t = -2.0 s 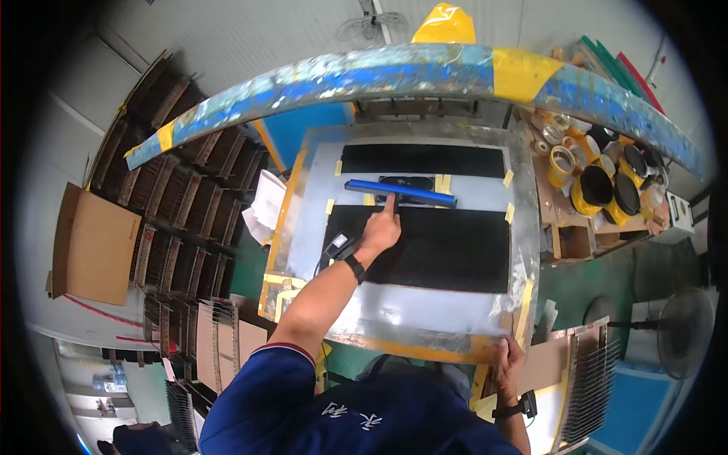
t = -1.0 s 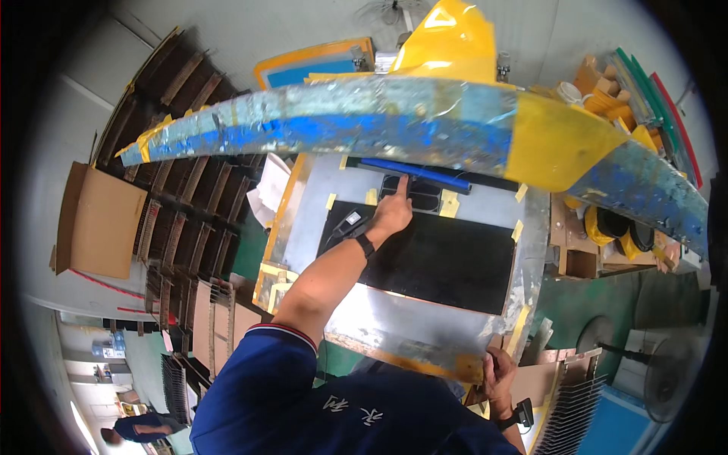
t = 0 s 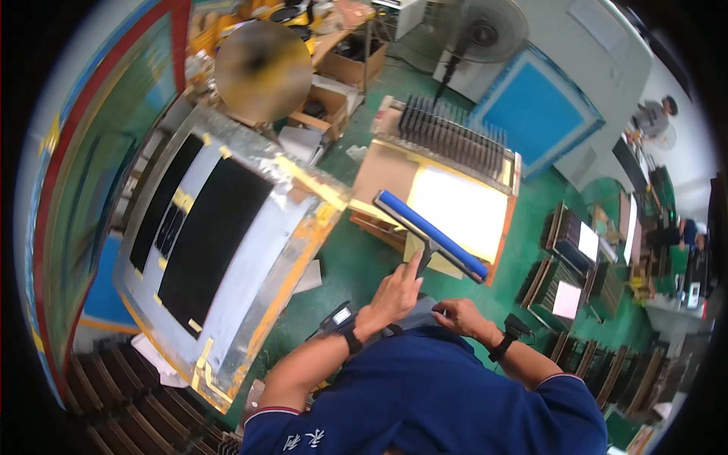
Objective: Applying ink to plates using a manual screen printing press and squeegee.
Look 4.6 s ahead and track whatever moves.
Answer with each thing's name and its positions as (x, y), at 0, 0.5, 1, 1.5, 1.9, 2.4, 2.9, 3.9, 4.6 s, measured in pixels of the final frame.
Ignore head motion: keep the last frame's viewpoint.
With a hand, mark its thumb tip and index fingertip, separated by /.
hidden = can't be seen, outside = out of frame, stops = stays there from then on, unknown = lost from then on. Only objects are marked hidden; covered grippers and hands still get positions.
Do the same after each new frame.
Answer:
blue lint roller with black handle: (432, 237) (465, 204) (454, 206) stops
yellow-taped screen printing frame: (97, 171) (97, 171) (97, 171) (97, 171) (97, 171) (97, 171) (81, 229) (164, 272) (161, 278)
metal squeegee with red blade: (141, 151) (141, 151) (141, 151) (141, 151) (141, 151) (141, 151) (145, 158) (154, 172) (209, 258)
left hand: (420, 281)/(418, 249) (449, 242)/(454, 219) (279, 305)/(269, 288) (193, 298)/(179, 287) (179, 270)/(167, 263) (179, 288)/(175, 284) (163, 331)/(150, 319) (238, 358)/(250, 358) (228, 356)/(237, 359)
right hand: (435, 316)/(435, 309) (484, 301)/(485, 296) (410, 253)/(407, 248) (237, 217)/(229, 213) (205, 202)/(193, 202) (207, 179)/(195, 178) (147, 74)/(146, 57) (152, 154)/(140, 153) (206, 232)/(194, 235)

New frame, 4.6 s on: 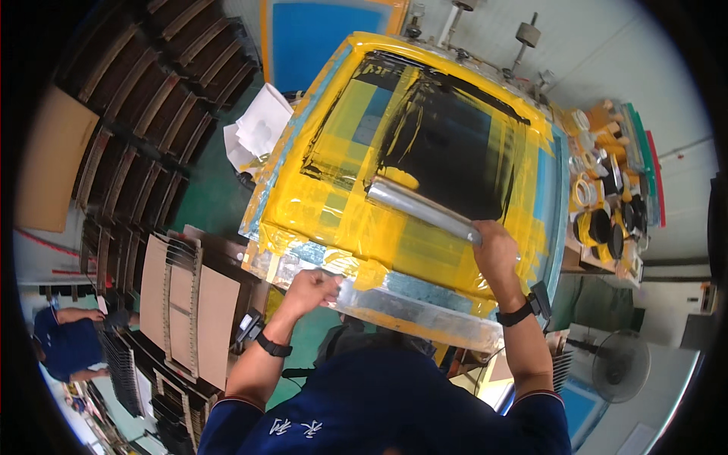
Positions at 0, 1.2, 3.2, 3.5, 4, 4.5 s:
yellow-taped screen printing frame: (415, 176) (431, 197) (410, 122) (484, 39) (495, 59) (495, 59)
metal squeegee with red blade: (423, 209) (437, 175) (487, 64) stops
left hand: (339, 279)/(335, 287) (389, 147)/(400, 147) (321, 232)/(330, 220) (385, 182)/(388, 172) (404, 142)/(406, 138) (406, 156)/(411, 156)
right hand: (479, 239)/(474, 224) (478, 202)/(476, 197) (622, 271)/(639, 224) (707, 181)/(697, 141) (518, 206)/(514, 198) (485, 190)/(480, 186)

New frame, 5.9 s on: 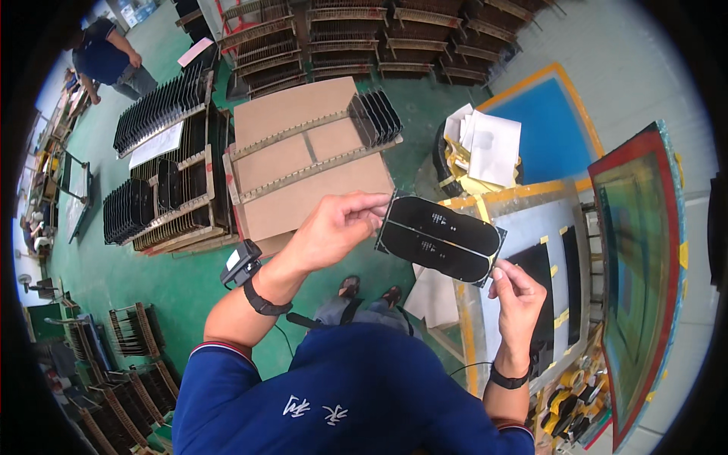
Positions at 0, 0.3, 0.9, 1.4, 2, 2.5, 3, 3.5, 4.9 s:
small glass plate with black ovals: (440, 240) (436, 237) (402, 223) (349, 139) (357, 133) (365, 132) hidden hidden hidden
small glass plate with black ovals: hidden hidden hidden hidden hidden hidden hidden outside (533, 350)
left hand: (374, 222)/(388, 199) (376, 217)/(388, 198) (352, 211)/(361, 194) (316, 127)/(327, 111) (335, 115)/(348, 104) (323, 107)/(330, 99) (376, 191)/(386, 188) (419, 322)/(426, 317) (503, 311)/(499, 315)
right hand: (496, 272)/(494, 260) (490, 269)/(488, 257) (448, 250)/(447, 239) (360, 196)/(371, 169) (355, 187)/(370, 167) (355, 193)/(365, 175) (414, 300)/(422, 296) outside (502, 373)/(535, 362)

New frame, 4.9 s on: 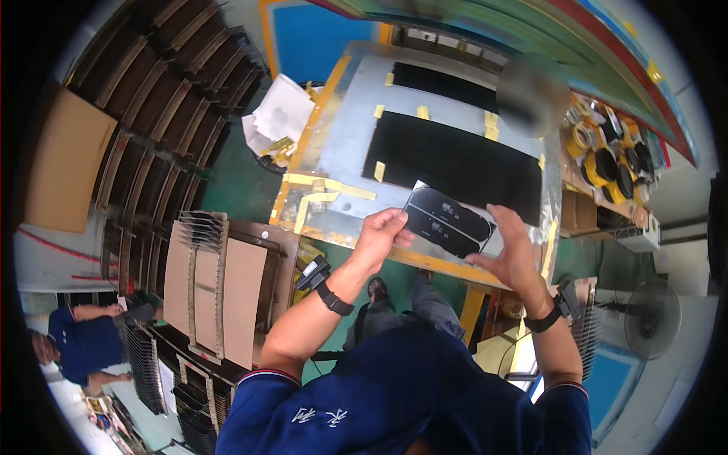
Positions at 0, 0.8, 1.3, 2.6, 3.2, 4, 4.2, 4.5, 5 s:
small glass plate with black ovals: (448, 223) (474, 121) (458, 121) hidden hidden (460, 115) stops
left hand: (405, 214)/(411, 219) (405, 141)/(406, 138) (415, 127)/(422, 113) (413, 152)/(410, 141) (410, 146)/(413, 131) (486, 344)/(496, 343) (501, 371)/(509, 365) (503, 369)/(513, 356) (494, 374)/(511, 359)
right hand: (474, 256)/(491, 210) (494, 152)/(500, 120) (477, 143)/(478, 120) unknown

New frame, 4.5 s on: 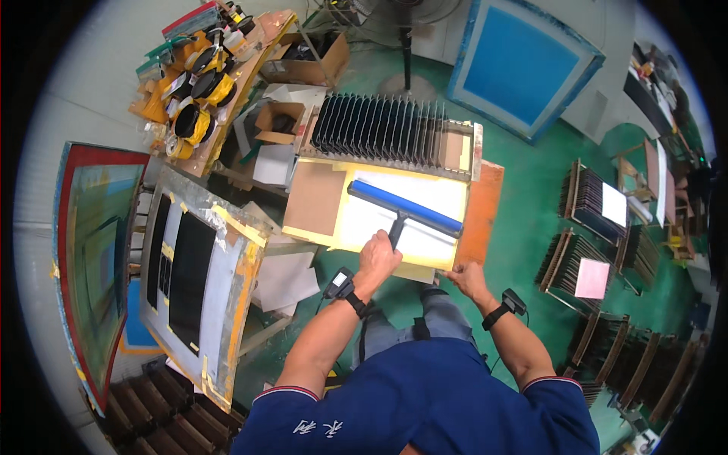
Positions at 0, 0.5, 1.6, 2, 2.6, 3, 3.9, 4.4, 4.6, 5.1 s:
blue lint roller with black handle: (405, 208) (397, 234) (407, 188) (366, 285) (172, 316) (161, 295) hidden hidden hidden (181, 315)
left hand: (397, 248)/(384, 233) (392, 269)/(377, 243) (404, 223)/(388, 202) (368, 324)/(349, 301) (198, 325)/(183, 320) (179, 300)/(170, 297) (179, 285)/(174, 280) (185, 286)/(181, 287) (198, 296)/(185, 295) (209, 325)/(193, 323)
right hand: (444, 274)/(455, 278) (446, 274)/(454, 277) (443, 275)/(451, 280) (465, 282)/(473, 282) (343, 291)/(346, 286) (268, 280)/(266, 272) (245, 269)/(245, 265) (240, 274)/(237, 270) (241, 275)/(240, 271) (239, 292)/(236, 288)

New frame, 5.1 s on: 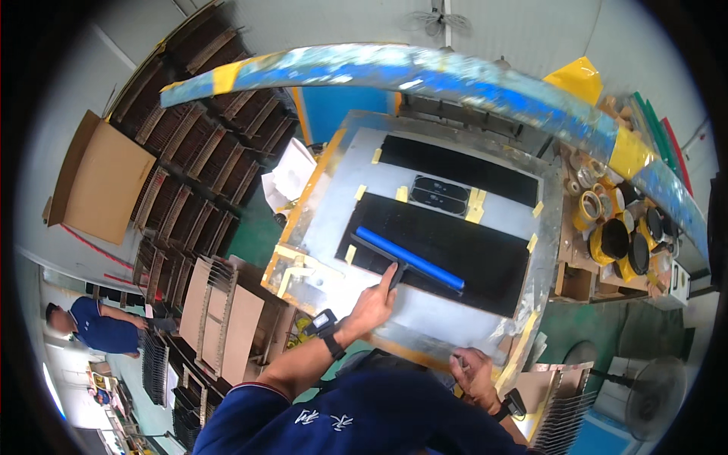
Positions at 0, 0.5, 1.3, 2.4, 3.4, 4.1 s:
blue lint roller with black handle: (408, 259) (475, 405) (497, 453) hidden hidden hidden
yellow-taped screen printing frame: (466, 85) (466, 85) (466, 85) (466, 85) (377, 85) (409, 216)
left hand: (396, 290)/(391, 260) (430, 411)/(450, 392) (458, 432)/(474, 425) (407, 214)/(407, 196) (355, 278)/(359, 255) (335, 292)/(338, 298)
right hand: (453, 360)/(456, 353) (409, 444)/(415, 440) outside (478, 220)/(474, 203) (623, 203)/(635, 171) (500, 160)/(501, 132)

